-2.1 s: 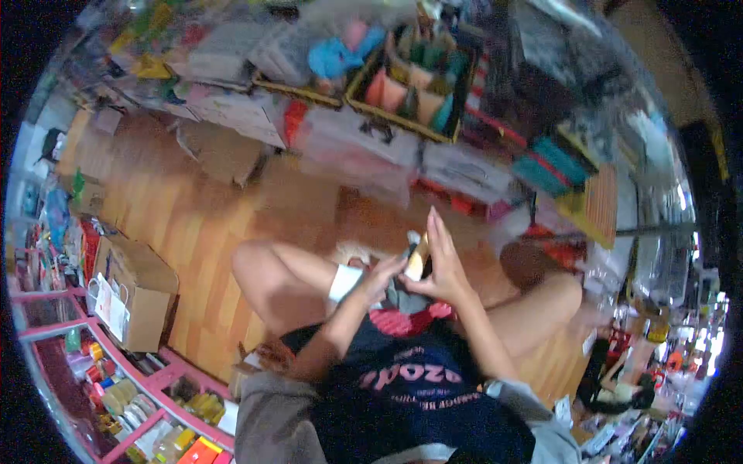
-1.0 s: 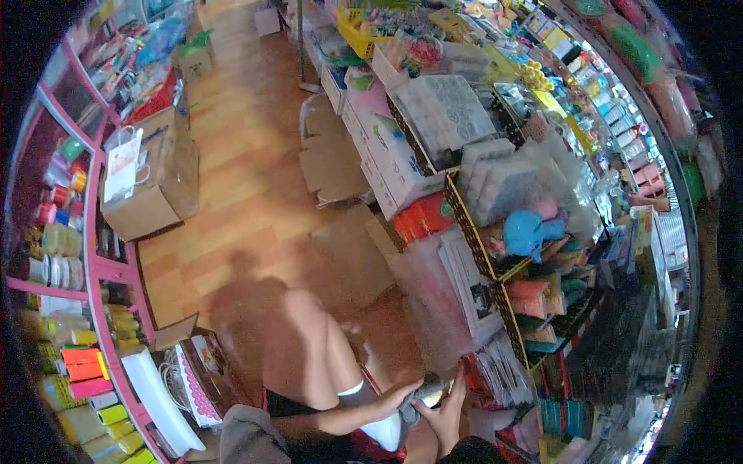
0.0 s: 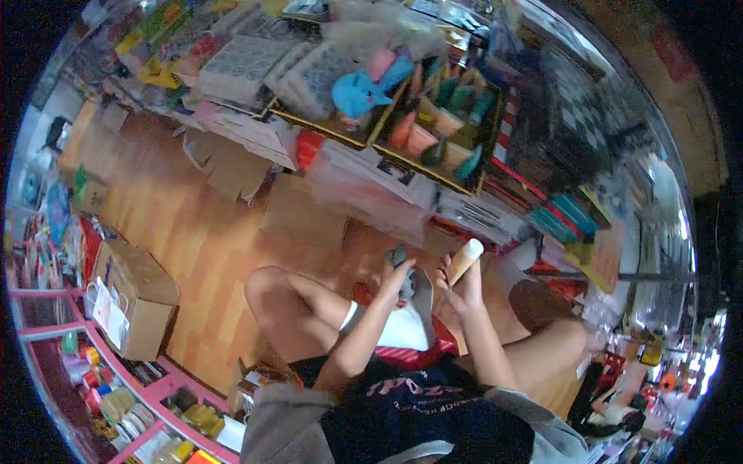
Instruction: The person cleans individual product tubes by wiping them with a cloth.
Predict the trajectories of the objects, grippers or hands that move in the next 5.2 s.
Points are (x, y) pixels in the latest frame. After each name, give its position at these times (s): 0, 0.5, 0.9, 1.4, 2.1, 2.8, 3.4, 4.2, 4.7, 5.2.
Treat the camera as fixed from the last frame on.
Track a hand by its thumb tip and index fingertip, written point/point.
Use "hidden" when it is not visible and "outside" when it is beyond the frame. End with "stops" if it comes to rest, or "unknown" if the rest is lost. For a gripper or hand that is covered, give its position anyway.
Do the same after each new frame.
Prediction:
grey cloth: (402, 274) (443, 282) (450, 338) (433, 316) (430, 308) (430, 306) (428, 304) (422, 297) stops
pale yellow tube with white cap: (463, 262) (504, 310) (513, 314) (507, 247) (475, 137) (471, 131) stops
green tube with white cap: (447, 90) (447, 90) (447, 90) (447, 90) (447, 90) (447, 90) (447, 90) hidden hidden (458, 113)
left hand: (414, 258)/(406, 256) (454, 289)/(451, 279) (450, 353)/(449, 334) (442, 314)/(440, 305) (437, 305)/(435, 297) (437, 305)/(437, 297) (435, 302)/(434, 296) (424, 291)/(425, 286) (422, 290)/(424, 285) (427, 291)/(430, 288)
right hand: (478, 248)/(452, 255) (517, 301)/(496, 312) (527, 305)/(503, 312) (525, 249)/(509, 241) (480, 131)/(470, 119) (475, 115)/(472, 110) (467, 85)/(463, 81) (481, 86)/(482, 83) (458, 113)/(464, 111) (452, 105)/(460, 106)

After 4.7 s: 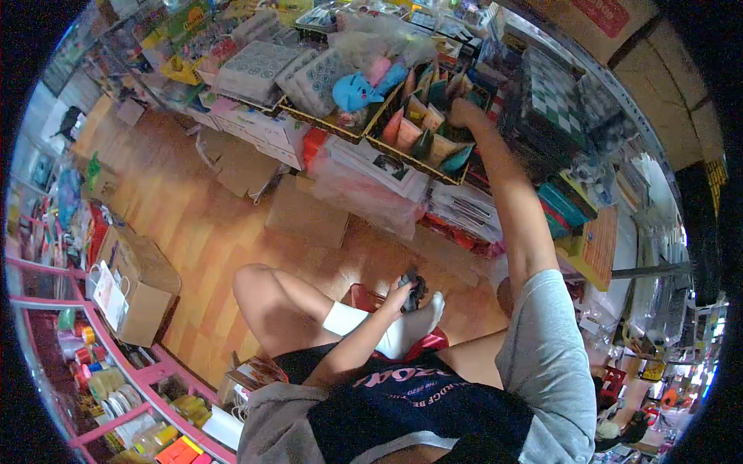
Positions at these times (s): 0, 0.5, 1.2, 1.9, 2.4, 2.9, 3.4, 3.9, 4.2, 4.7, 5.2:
grey cloth: (412, 289) (412, 288) (401, 266) (406, 286) (406, 257) (402, 261) (412, 272) (392, 274) (369, 250) (358, 252) (369, 269)
green tube with white cap: hidden (452, 118) (444, 153) (421, 254) (415, 265) (434, 263) (424, 267) (414, 269) (403, 256) (461, 229) (450, 97)
left hand: (414, 282)/(416, 278) (417, 282)/(421, 279) (385, 258)/(402, 250) (406, 259)/(422, 255) (409, 271)/(411, 246) (395, 260)/(396, 239) (427, 271)/(420, 247) (412, 283)/(403, 259) (386, 252)/(371, 236) (366, 247)/(353, 235) (379, 265)/(374, 257)
right hand: (450, 115)/(457, 115) (446, 110)/(453, 111) (447, 156)/(460, 137) (421, 257)/(439, 236) (412, 259)/(418, 236) (455, 243)/(433, 237) (440, 257)/(428, 236) (423, 257)/(419, 243) (416, 260)/(417, 251) (455, 243)/(465, 217) (447, 106)/(466, 81)

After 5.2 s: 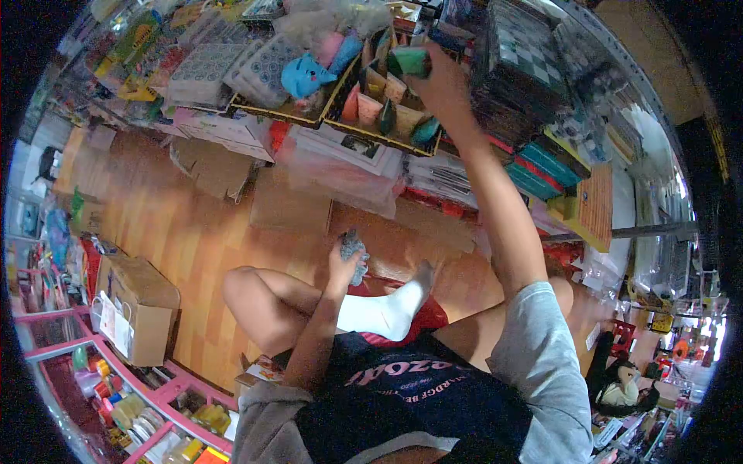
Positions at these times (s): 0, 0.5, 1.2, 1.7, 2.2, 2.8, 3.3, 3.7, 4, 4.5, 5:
green tube with white cap: (407, 63) (416, 84) (415, 91) stops
right hand: (405, 73)/(423, 42) (411, 92)/(422, 79) (433, 90)/(429, 86) (430, 99)/(434, 96) (427, 93)/(425, 91) (437, 138)/(453, 145) (414, 121)/(431, 129) (423, 120)/(439, 128) (420, 125)/(423, 133) outside outside

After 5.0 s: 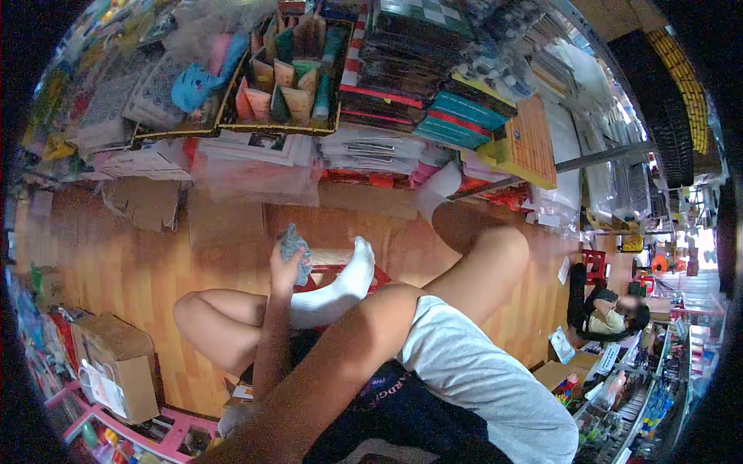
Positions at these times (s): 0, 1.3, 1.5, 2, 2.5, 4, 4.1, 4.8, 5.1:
grey cloth: (294, 253) (296, 256) (295, 258) (299, 254) (297, 253) (274, 255) (291, 282) (148, 325) (224, 212)
purple tube with white cap: hidden hidden hidden hidden hidden (300, 264) (303, 267) (217, 284) (298, 271)
left hand: (302, 247)/(294, 237) (305, 250)/(295, 236) (302, 257)/(293, 244) (307, 251)/(296, 238) (304, 248)/(295, 240) (250, 249)/(267, 227) (284, 273)/(282, 234) (256, 403)/(123, 162) (301, 314)/(280, 140)

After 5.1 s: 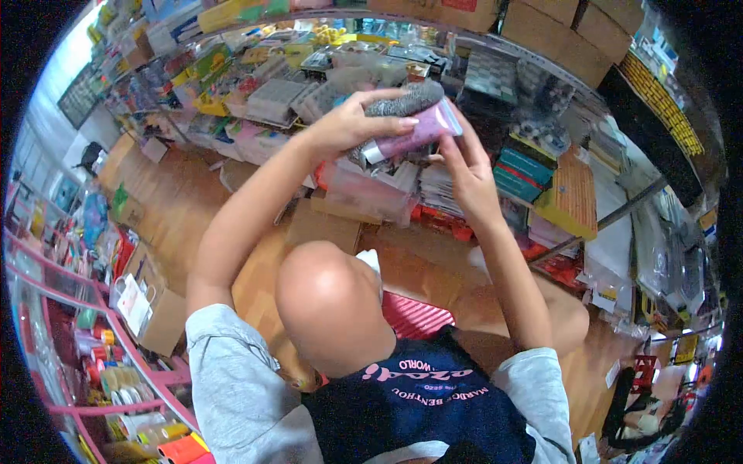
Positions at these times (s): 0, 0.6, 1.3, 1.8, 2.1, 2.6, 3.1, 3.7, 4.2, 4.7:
grey cloth: (401, 104) (380, 144) (377, 167) (345, 183) (334, 187) (320, 197) (320, 204) (293, 256) (263, 282) (260, 280)
purple tube with white cap: (412, 132) (390, 134) (391, 164) (405, 131) (428, 90) (417, 99) hidden hidden hidden hidden
left hand: (413, 127)/(416, 101) (373, 114)/(389, 119) (390, 164)/(387, 156) (354, 173)/(349, 172) (342, 177)/(337, 174) (327, 188)/(322, 186) (325, 194)/(321, 192) (294, 248)/(294, 245) (265, 275)/(268, 274) (261, 273)/(258, 270)
right hand: (443, 138)/(447, 105) (404, 110)/(404, 110) (396, 156)/(402, 145) (411, 126)/(415, 115) (431, 86)/(433, 82) (417, 93)/(419, 91) (418, 96)/(429, 90) (419, 109)/(420, 97) (418, 112)/(424, 102) (409, 105)/(425, 108)

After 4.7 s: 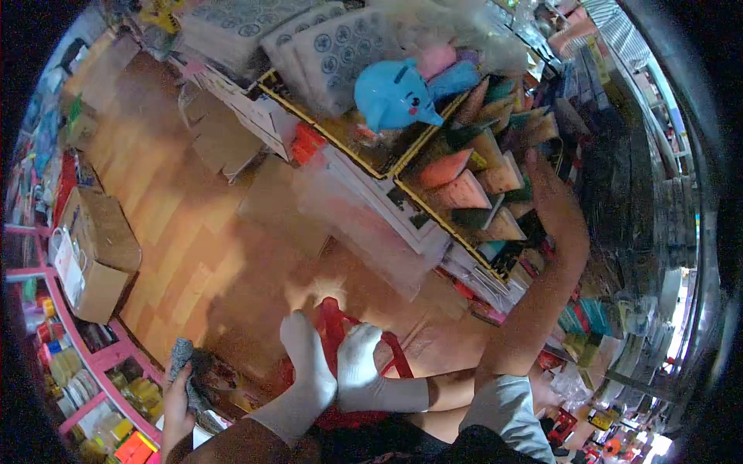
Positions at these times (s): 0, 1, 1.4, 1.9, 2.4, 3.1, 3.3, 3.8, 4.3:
grey cloth: (188, 374) (198, 368) (196, 365) (194, 364) (195, 366) (204, 370) (214, 370) (199, 422) (368, 423)
left hand: (188, 367)/(184, 347) (199, 363)/(191, 341) (198, 361)/(192, 339) (197, 360)/(189, 339) (196, 360)/(192, 338) (201, 364)/(196, 342) (206, 359)/(210, 342) (151, 421)/(187, 398) (390, 427)/(383, 406)
right hand: (528, 156)/(535, 156) (530, 225)/(559, 187) (537, 239)/(559, 199) (529, 241)/(554, 203) (541, 251)/(577, 225) (546, 264)/(580, 237) (538, 305)/(573, 283) (483, 405)/(494, 380) (464, 376)/(463, 366)

